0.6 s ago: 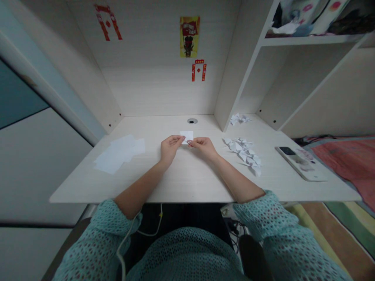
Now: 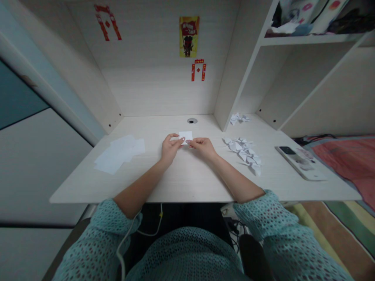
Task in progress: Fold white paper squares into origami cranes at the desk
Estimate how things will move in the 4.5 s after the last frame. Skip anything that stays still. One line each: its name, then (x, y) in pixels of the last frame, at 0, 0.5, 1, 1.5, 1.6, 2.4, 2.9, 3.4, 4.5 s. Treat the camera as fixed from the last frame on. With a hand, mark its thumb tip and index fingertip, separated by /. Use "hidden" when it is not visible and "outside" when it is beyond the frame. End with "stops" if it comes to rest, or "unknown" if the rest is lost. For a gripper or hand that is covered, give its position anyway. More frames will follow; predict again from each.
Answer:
right hand: (188, 141)/(189, 147) (186, 143)/(187, 146) (186, 144)/(186, 148) (186, 143)/(188, 148) (186, 143)/(187, 147) (190, 139)/(189, 140) (187, 144)/(189, 132) (188, 143)/(188, 139) (191, 139)/(190, 136)

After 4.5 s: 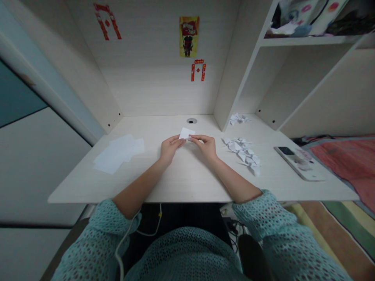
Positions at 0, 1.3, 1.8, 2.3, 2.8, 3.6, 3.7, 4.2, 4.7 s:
left hand: (185, 140)/(183, 136) (186, 140)/(184, 136) (185, 140)/(183, 135) (186, 141)/(184, 135) (186, 141)/(185, 137) (188, 141)/(188, 144) stops
right hand: (190, 139)/(190, 136) (191, 138)/(191, 136) (191, 138)/(191, 136) (191, 138)/(191, 136) (192, 137)/(196, 136) (192, 137)/(201, 137) (192, 137)/(201, 137) (189, 142)/(194, 135) (191, 140)/(194, 133)

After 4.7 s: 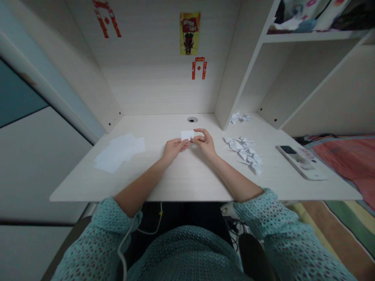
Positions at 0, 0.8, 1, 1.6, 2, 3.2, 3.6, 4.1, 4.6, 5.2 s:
partly folded white paper crane: (187, 136) (190, 144) (187, 142) (185, 140) (186, 136) stops
left hand: (188, 140)/(188, 143) (190, 143)/(189, 145) (188, 141)/(186, 143) (183, 137)/(182, 141) (185, 138)/(182, 128) (184, 137)/(181, 137) (184, 137)/(180, 138) stops
right hand: (192, 139)/(195, 132) (195, 139)/(187, 138) (193, 138)/(189, 132) (186, 146)/(186, 138) (189, 140)/(188, 135) (190, 139)/(189, 138) stops

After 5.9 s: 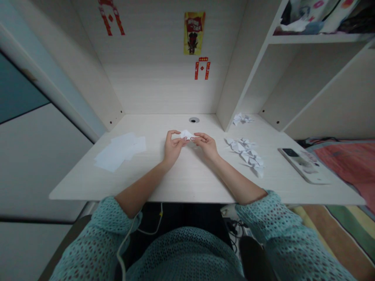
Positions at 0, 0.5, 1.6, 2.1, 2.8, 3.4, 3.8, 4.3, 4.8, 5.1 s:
left hand: (188, 139)/(179, 135) (188, 140)/(180, 134) (188, 141)/(185, 133) (184, 139)/(181, 130) (183, 138)/(179, 130) (185, 136)/(187, 138) (186, 139)/(187, 140) (185, 138)/(186, 139) (182, 135)/(185, 136) (181, 134)/(183, 134)
right hand: (193, 139)/(194, 136) (193, 140)/(194, 136) (190, 141)/(191, 142) (191, 141)/(190, 141) (193, 139)/(189, 137) (190, 141)/(189, 139) (188, 144)/(190, 139) (194, 138)/(193, 135) (187, 144)/(188, 138) (188, 145)/(187, 139)

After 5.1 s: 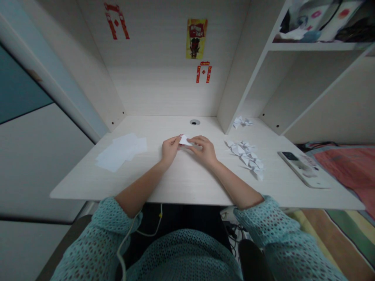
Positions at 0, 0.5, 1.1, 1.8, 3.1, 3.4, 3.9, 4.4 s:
left hand: (182, 136)/(184, 136) (185, 136)/(184, 130) (189, 141)/(186, 132) (189, 140)/(188, 135) (191, 143)/(191, 140) (189, 142)/(187, 140) (189, 143)/(188, 142) (189, 146)/(188, 137)
right hand: (189, 147)/(187, 141) (191, 144)/(189, 144) (189, 145)/(189, 146) (194, 141)/(194, 141) (197, 139)/(196, 137) (198, 138)/(195, 136) (199, 137)/(195, 132) (192, 144)/(192, 139)

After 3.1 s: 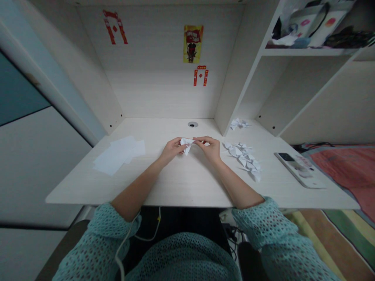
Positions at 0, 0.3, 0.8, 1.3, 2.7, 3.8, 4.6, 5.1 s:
left hand: (189, 146)/(189, 142) (187, 144)/(185, 142) (187, 145)/(186, 144) (187, 148)/(187, 139) (184, 145)/(184, 137) (179, 139)/(181, 133) (184, 145)/(187, 136) (186, 145)/(189, 138)
right hand: (195, 141)/(194, 140) (196, 140)/(193, 138) (197, 139)/(193, 135) (190, 146)/(190, 141) (190, 144)/(190, 140) (189, 146)/(189, 132) (187, 148)/(189, 135) (192, 145)/(190, 140)

